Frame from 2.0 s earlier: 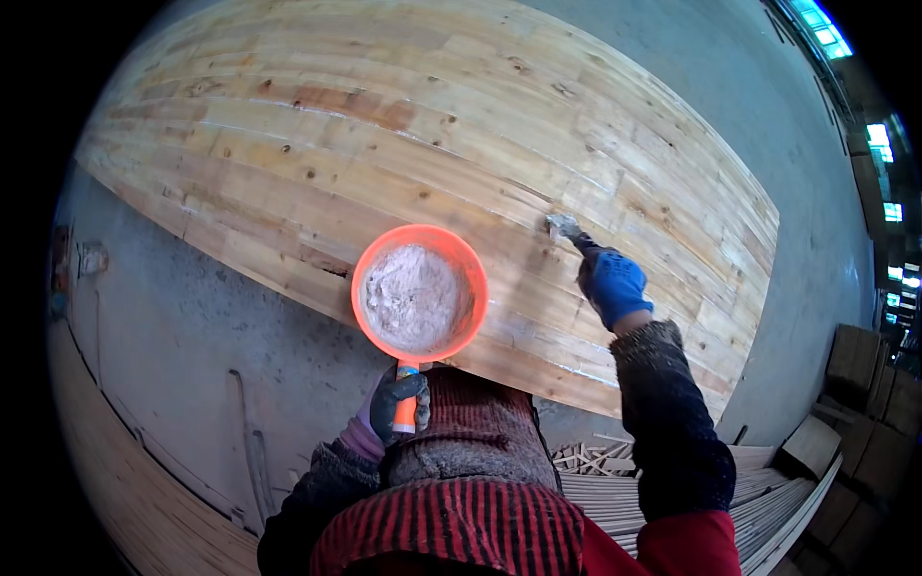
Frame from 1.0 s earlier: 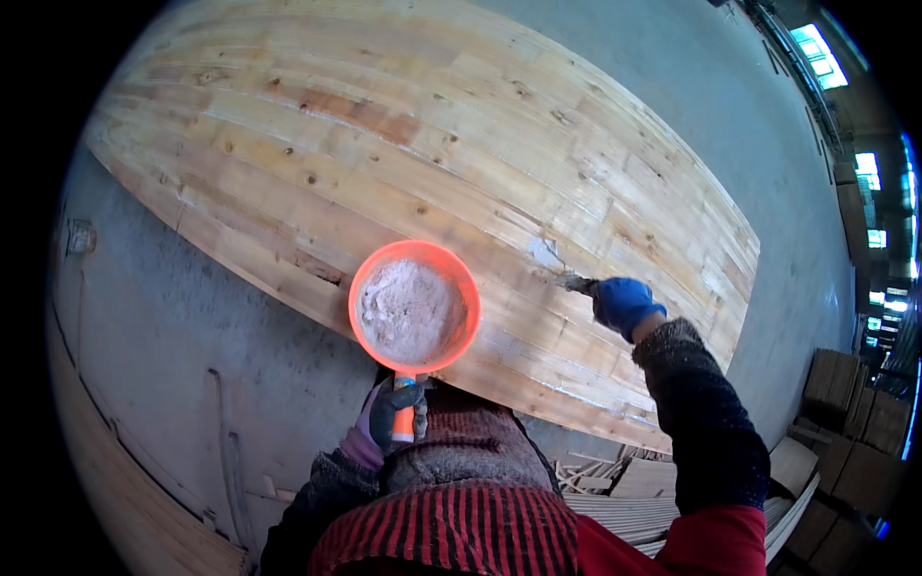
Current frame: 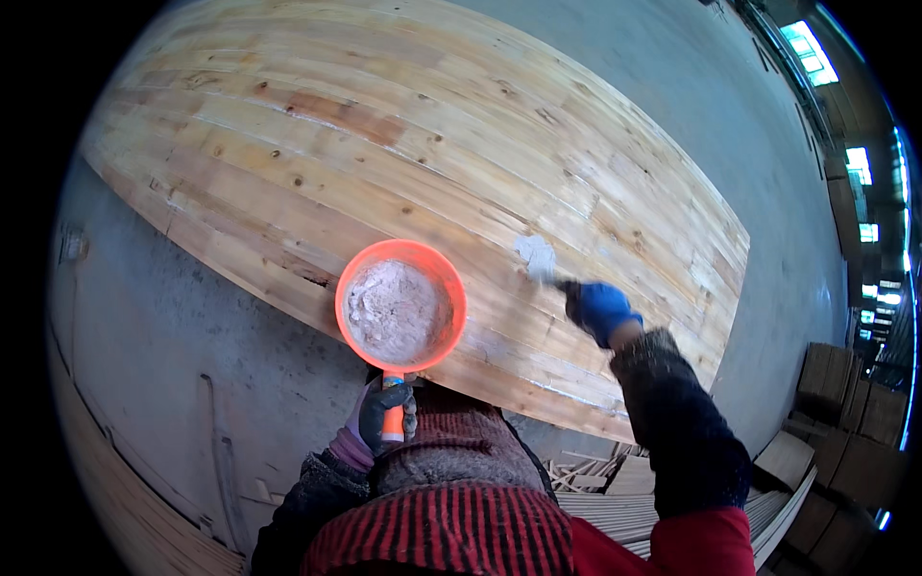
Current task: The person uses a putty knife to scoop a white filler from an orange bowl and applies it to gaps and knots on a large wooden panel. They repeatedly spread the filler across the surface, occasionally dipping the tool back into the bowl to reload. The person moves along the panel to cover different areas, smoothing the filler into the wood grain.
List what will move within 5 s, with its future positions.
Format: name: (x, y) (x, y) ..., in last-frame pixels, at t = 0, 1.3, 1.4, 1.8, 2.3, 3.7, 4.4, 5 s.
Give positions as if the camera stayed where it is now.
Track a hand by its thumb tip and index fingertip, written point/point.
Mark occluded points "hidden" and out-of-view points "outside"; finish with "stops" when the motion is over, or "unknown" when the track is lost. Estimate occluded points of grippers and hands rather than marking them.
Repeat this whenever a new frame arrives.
putty knife with dark handle: (563, 285) (560, 251) (562, 273) (569, 265) (569, 277) (515, 250) (545, 241) (514, 232)
left hand: (404, 392)/(407, 387) (409, 387)/(419, 377) (406, 389)/(416, 378) (405, 387)/(411, 382) (422, 385)/(421, 386) (400, 386)/(401, 379) (414, 381)/(413, 381) (419, 380)/(415, 377)
right hand: (571, 298)/(573, 296) (573, 268)/(571, 268) (583, 296)/(577, 289) (583, 285)/(581, 286) (580, 301)/(579, 276) (528, 273)/(522, 264) (557, 264)/(557, 267) (533, 255)/(535, 256)

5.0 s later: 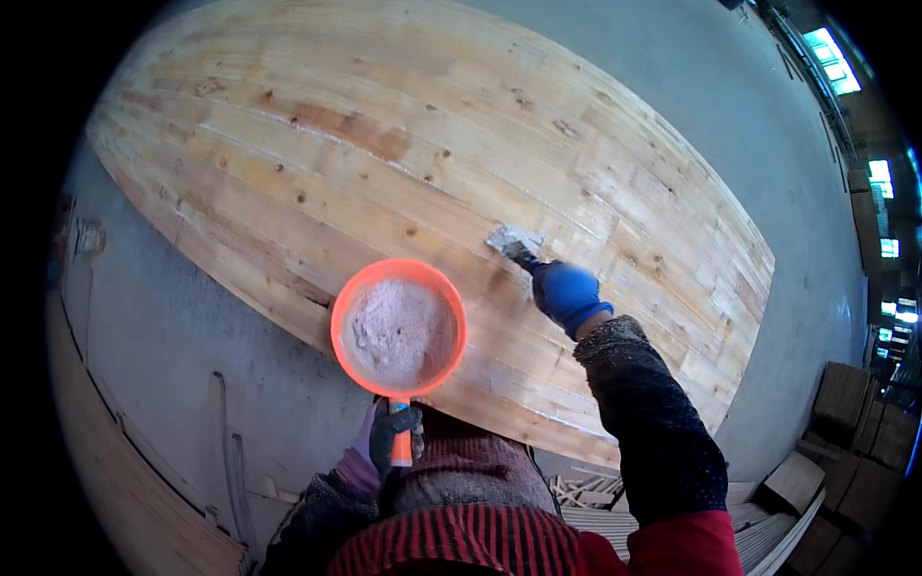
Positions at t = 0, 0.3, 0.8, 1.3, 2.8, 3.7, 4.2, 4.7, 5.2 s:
orange bowl with handle: (399, 330) (400, 330) (397, 331) (403, 323) (428, 308) (413, 317) (414, 318) (419, 314) (256, 406)
putty knife with dark handle: (521, 256) (586, 282) (601, 268) (617, 294) (647, 236) (684, 206) (683, 202) (670, 260) (428, 345)
left hand: (414, 414)/(412, 410) (417, 414)/(415, 415) (411, 417)/(411, 417) (415, 411)/(410, 409) (454, 397)/(449, 398) (438, 405)/(436, 404) (439, 406)/(432, 400) (436, 409)/(433, 407) (292, 467)/(291, 461)
right hand: (541, 283)/(544, 283) (608, 303)/(608, 300) (617, 288)/(615, 289) (628, 335)/(625, 312) (668, 267)/(645, 251) (694, 216)/(690, 214) (691, 218)/(690, 219) (686, 297)/(682, 269) (460, 393)/(454, 359)

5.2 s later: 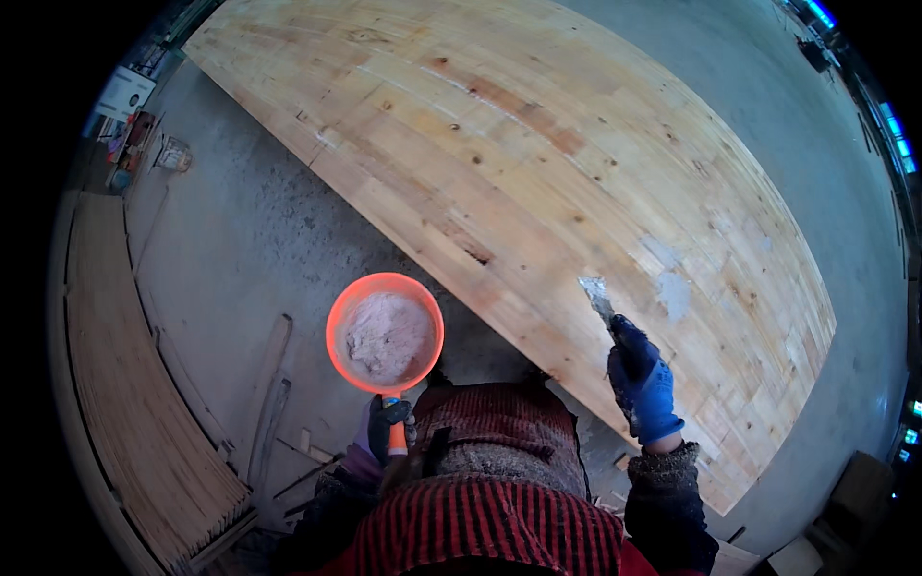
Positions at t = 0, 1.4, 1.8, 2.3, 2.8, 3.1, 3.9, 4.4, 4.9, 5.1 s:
orange bowl with handle: (385, 334) (341, 350) (348, 322) (359, 314) (340, 344) (338, 347) (330, 344) stops
putty knife with dark handle: (604, 308) (468, 291) (335, 346) (347, 349) (478, 277) (490, 278) (503, 306) (482, 282) (497, 285) (500, 291)
left hand: (406, 405)/(404, 399) (353, 418)/(354, 409) (357, 395)/(352, 377) (367, 398)/(365, 378) (355, 407)/(358, 405) (350, 408)/(352, 408) (345, 406)/(346, 399) stops
right hand: (621, 355)/(624, 324) (484, 315)/(488, 302) (348, 364)/(354, 349) (362, 358)/(352, 353) (483, 306)/(489, 287) (495, 310)/(496, 282) (514, 329)/(517, 319) (487, 304)/(491, 297) (514, 298)/(520, 293) (508, 307)/(515, 305)

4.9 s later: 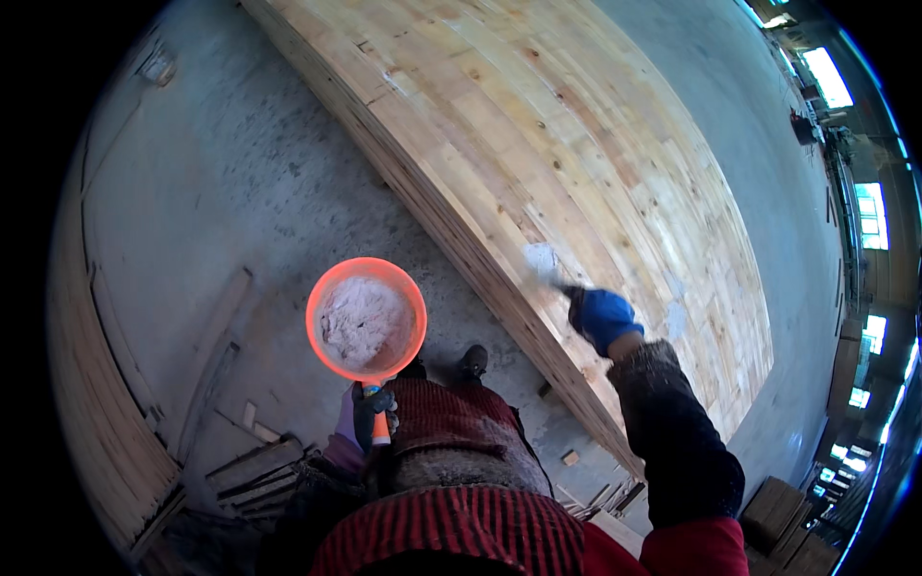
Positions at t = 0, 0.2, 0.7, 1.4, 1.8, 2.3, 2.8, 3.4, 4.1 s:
orange bowl with handle: (366, 321) (369, 318) (372, 306) (357, 315) (374, 309) (318, 233) (157, 145) (109, 186) hidden
putty knife with dark handle: (563, 288) (567, 294) (544, 250) (575, 263) (585, 273) (330, 208) (177, 134) (121, 168) (103, 118)
left hand: (390, 395)/(386, 386) (387, 395)/(384, 388) (380, 388)/(377, 381) (375, 388)/(371, 380) (395, 386)/(394, 386) (332, 316)/(332, 309) (161, 177)/(167, 178) (122, 177)/(123, 180) (104, 116)/(104, 117)
right hand: (583, 303)/(581, 299) (576, 311)/(576, 310) (538, 278)/(540, 276) (588, 291)/(589, 293) (597, 305)/(599, 308) (371, 228)/(354, 209) (236, 74)/(237, 67) (157, 39)/(158, 39) (156, 56)/(157, 57)

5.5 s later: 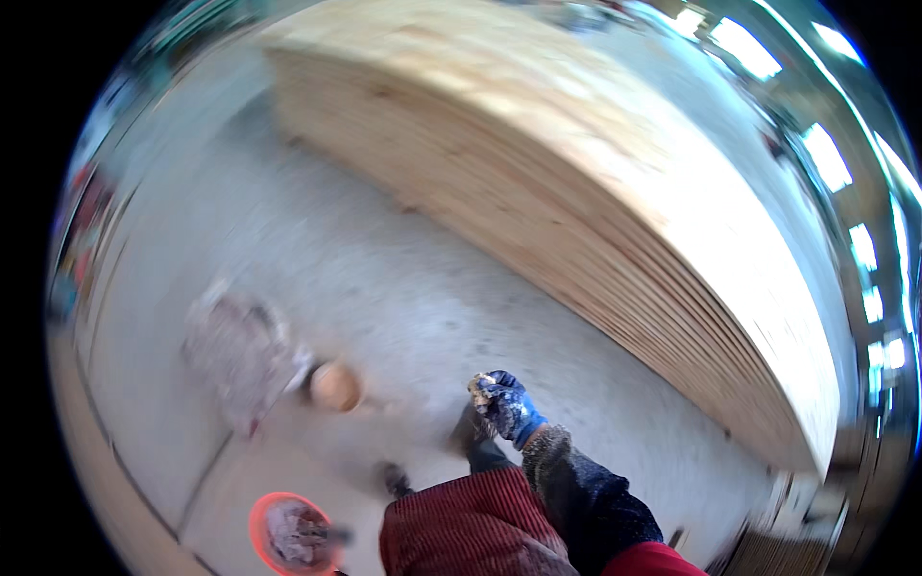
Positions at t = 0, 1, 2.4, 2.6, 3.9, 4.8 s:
orange bowl with handle: (294, 536) (806, 394) (825, 394) (831, 396) (831, 408) (831, 419)
putty knife with dark handle: (326, 533) hidden hidden (827, 405) (827, 414) (827, 422)
left hand: (336, 572)/outside (796, 418)/(794, 418) (826, 412)/(824, 413) (830, 417)/(828, 417) (832, 429)/(829, 428) (831, 439)/(828, 437)
right hand: (483, 380)/(480, 380) (802, 495)/(801, 494) (830, 430)/(830, 429) (833, 430)/(833, 430) (833, 399)/(833, 400) (834, 388)/(834, 386)

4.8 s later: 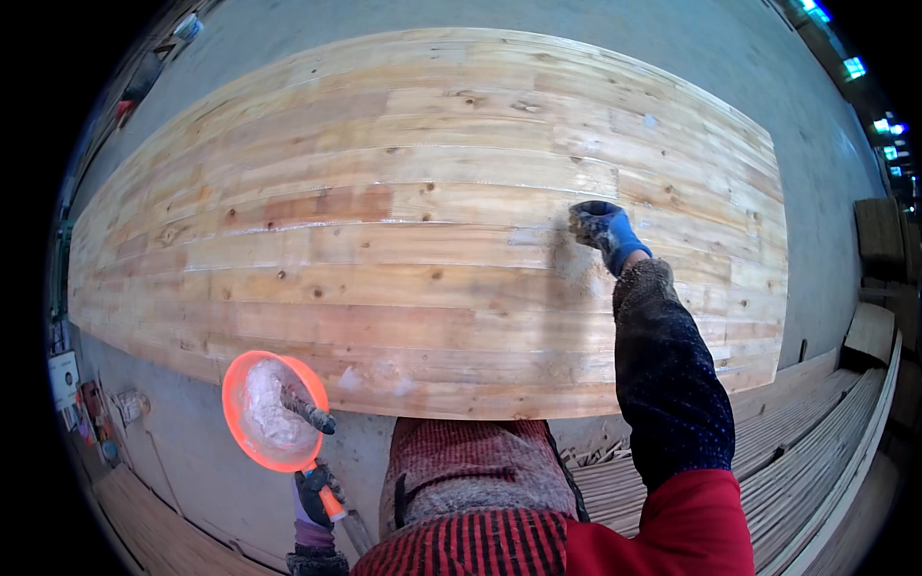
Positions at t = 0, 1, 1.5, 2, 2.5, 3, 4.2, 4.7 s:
orange bowl with handle: (275, 412) (274, 401) (283, 432) (280, 449) (269, 495) (272, 486) (289, 434) (289, 441)
putty knife with dark handle: (307, 410) (303, 399) (308, 422) (299, 438) (282, 484) (288, 478) (653, 194) (659, 190)
left hand: (320, 474)/(317, 462) (316, 463)/(314, 454) (331, 484)/(328, 479) (319, 486)/(322, 488) (304, 523)/(306, 522) (307, 518)/(310, 515) (342, 500)/(337, 493) (341, 501)/(333, 492)
right hand: (580, 213)/(577, 205) (619, 255)/(615, 253) (594, 310)/(587, 304) (598, 378)/(596, 367) (378, 371)/(378, 360) (394, 367)/(393, 347) (665, 225)/(668, 218) (675, 203)/(671, 194)

